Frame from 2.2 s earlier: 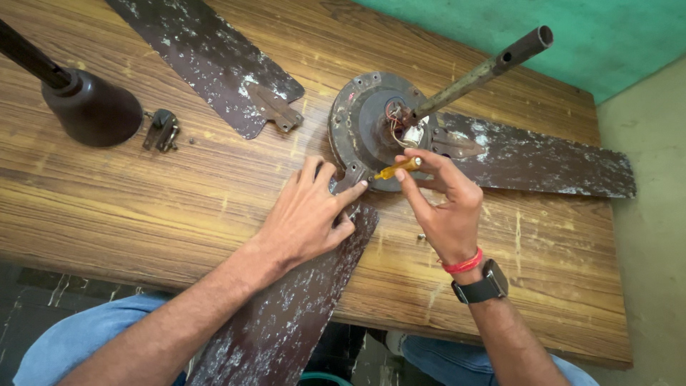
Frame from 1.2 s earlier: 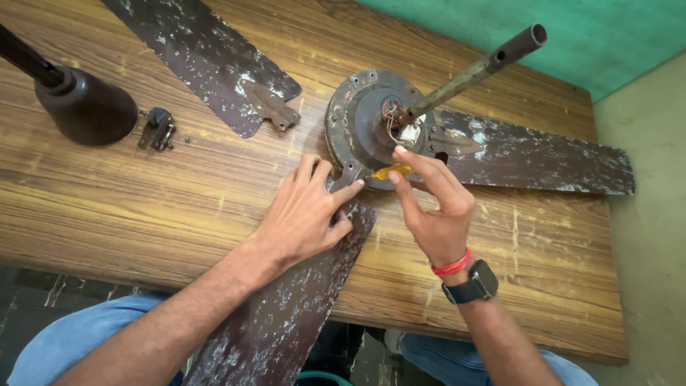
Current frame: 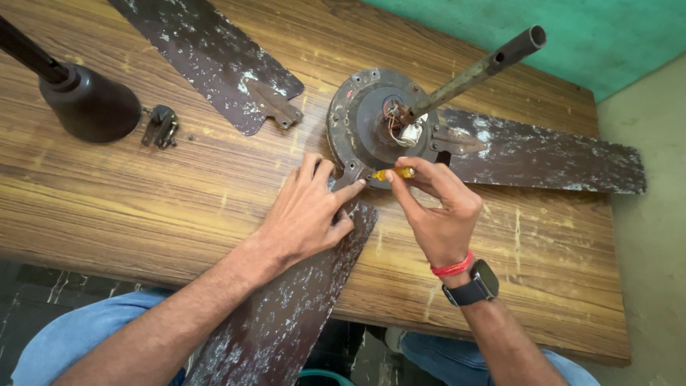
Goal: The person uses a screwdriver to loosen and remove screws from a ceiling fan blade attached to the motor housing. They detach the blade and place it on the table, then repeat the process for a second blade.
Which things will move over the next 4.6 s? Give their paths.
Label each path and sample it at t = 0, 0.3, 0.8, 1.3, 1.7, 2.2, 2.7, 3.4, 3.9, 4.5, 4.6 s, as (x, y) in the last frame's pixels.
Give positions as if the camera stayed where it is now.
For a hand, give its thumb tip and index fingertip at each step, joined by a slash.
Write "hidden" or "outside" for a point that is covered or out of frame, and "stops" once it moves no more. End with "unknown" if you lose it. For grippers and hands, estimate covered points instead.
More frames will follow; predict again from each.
yellow screwdriver: (391, 174) (393, 173) (455, 197) (450, 232) (447, 225) (450, 208) (471, 202) (414, 184) (387, 172) (386, 179) (385, 179)
small metal screw: hidden hidden (424, 236) (424, 236) (421, 231) (428, 205) (444, 197) (397, 180) (356, 164) (349, 172) (349, 170)
worn brown fan blade: (285, 311) (285, 311) (287, 301) (291, 292) (287, 290) (288, 288) (290, 290) (283, 310) (283, 304) stops
left hand: (344, 221)/(359, 181) (345, 222)/(358, 182) (342, 213)/(352, 167) (344, 183)/(342, 153) (342, 181)/(341, 154) (341, 182)/(342, 158) (339, 180)/(340, 151) (340, 189)/(337, 125) (340, 185)/(341, 133) (340, 182)/(346, 160) (341, 183)/(345, 161)
right hand: (393, 175)/(401, 156) (395, 173)/(405, 153) (459, 171)/(448, 164) (427, 256)/(424, 227) (426, 233)/(425, 225) (429, 207)/(433, 198) (447, 200)/(454, 201) (387, 178)/(375, 169) (358, 170)/(356, 156) (357, 178)/(353, 163) (357, 177)/(354, 164)

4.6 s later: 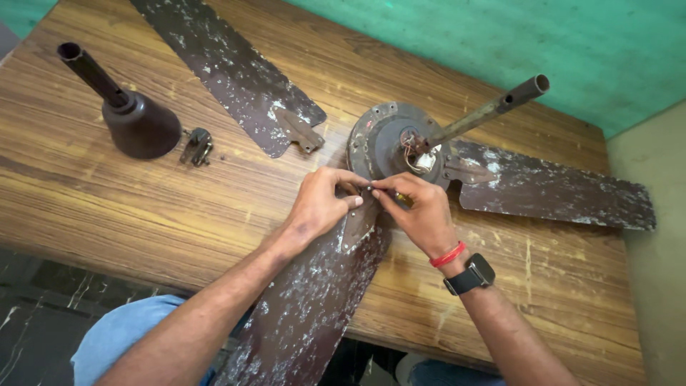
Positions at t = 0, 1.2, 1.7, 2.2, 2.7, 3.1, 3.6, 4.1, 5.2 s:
yellow screwdriver: (402, 197) (398, 198) (402, 199) (399, 198) (409, 195) (413, 205) (418, 232) stops
worn brown fan blade: (302, 307) (305, 304) (304, 303) (304, 305) (308, 308) (307, 308) (308, 310) (313, 301) (304, 292)
left hand: (361, 200)/(365, 181) (360, 201)/(367, 183) (359, 200)/(365, 184) (358, 199)/(364, 184) (358, 202)/(342, 168) (358, 204)/(345, 143) stops
right hand: (377, 195)/(375, 182) (373, 196)/(377, 185) (377, 193)/(376, 181) (374, 191)/(375, 182) (387, 187)/(386, 178) (398, 199)/(392, 194) (392, 227)/(393, 225) (392, 222)/(390, 225) (394, 218)/(385, 227)

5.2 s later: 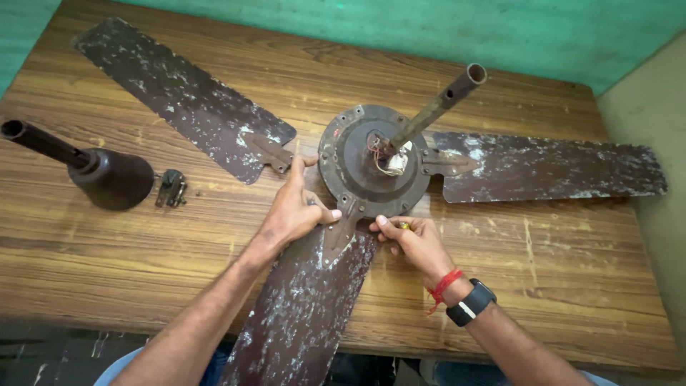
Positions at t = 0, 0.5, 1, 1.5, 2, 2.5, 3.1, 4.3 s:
yellow screwdriver: (404, 226) (406, 227) (401, 234) (398, 241) (400, 240) (399, 241) (399, 239) (415, 225)
worn brown fan blade: (300, 311) (302, 312) (302, 314) (313, 318) stops
left hand: (336, 214)/(315, 161) (341, 219)/(310, 132) (330, 183)/(320, 139) (330, 190)/(317, 139) (331, 192)/(317, 141) (333, 190)/(319, 140) (349, 213)/(317, 139) (345, 217)/(318, 139)
right hand: (379, 220)/(372, 230) (381, 219)/(373, 230) (375, 232)/(369, 232) (374, 246)/(372, 246) (375, 245)/(372, 243) (375, 245)/(372, 244) (374, 244)/(373, 245) (386, 235)/(387, 232)

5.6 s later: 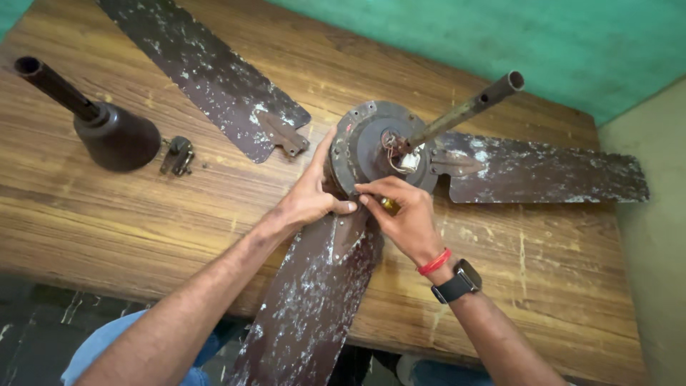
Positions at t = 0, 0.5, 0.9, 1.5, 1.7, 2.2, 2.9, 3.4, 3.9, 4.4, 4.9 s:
yellow screwdriver: (387, 204) (386, 205) (385, 210) (385, 209) (386, 209) (385, 209) (387, 209) (408, 205) stops
small metal screw: hidden (356, 193) (356, 193) (357, 193) (356, 192) (356, 192) (358, 191) (379, 196) stops
left hand: (353, 207)/(334, 125) (354, 205)/(335, 125) (351, 193)/(333, 125) (354, 193)/(334, 125) (354, 190)/(334, 121) (351, 192)/(334, 126) (351, 194)/(337, 123) (351, 205)/(333, 126) (348, 203)/(333, 126) stops
right hand: (363, 200)/(358, 185) (364, 201)/(360, 186) (363, 202)/(360, 188) (364, 201)/(362, 189) (364, 201)/(363, 188) (362, 199)/(363, 187) (365, 199)/(364, 184) (384, 194)/(388, 192) (387, 197)/(389, 194) stops

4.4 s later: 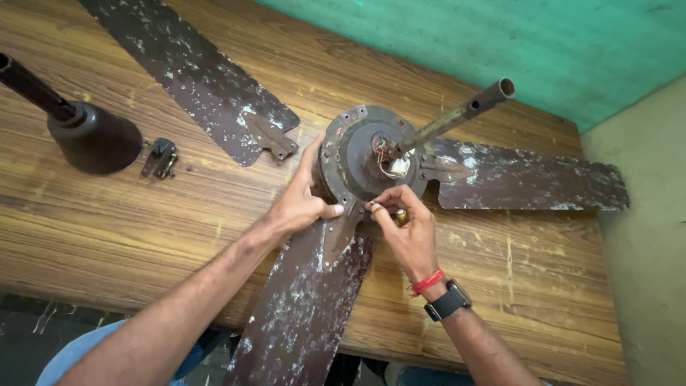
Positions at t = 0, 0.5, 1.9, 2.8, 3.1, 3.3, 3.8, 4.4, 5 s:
yellow screwdriver: (401, 216) (400, 219) (384, 281) (382, 283) (382, 282) (382, 281) (417, 238) (377, 206) (372, 208)
small metal screw: (369, 206) (367, 210) hidden hidden hidden hidden hidden (345, 194) (341, 195)
left hand: (338, 210)/(322, 132) (336, 209)/(325, 135) (340, 189)/(326, 129) (338, 191)/(324, 134) (341, 198)/(324, 132) (341, 200)/(323, 132) stops
right hand: (376, 205)/(378, 202) (379, 209)/(378, 205) (357, 290)/(356, 294) (353, 289)/(349, 296) (355, 290)/(352, 298) (354, 288)/(352, 295) (384, 249)/(382, 245) (354, 200)/(346, 185) (348, 200)/(345, 189)

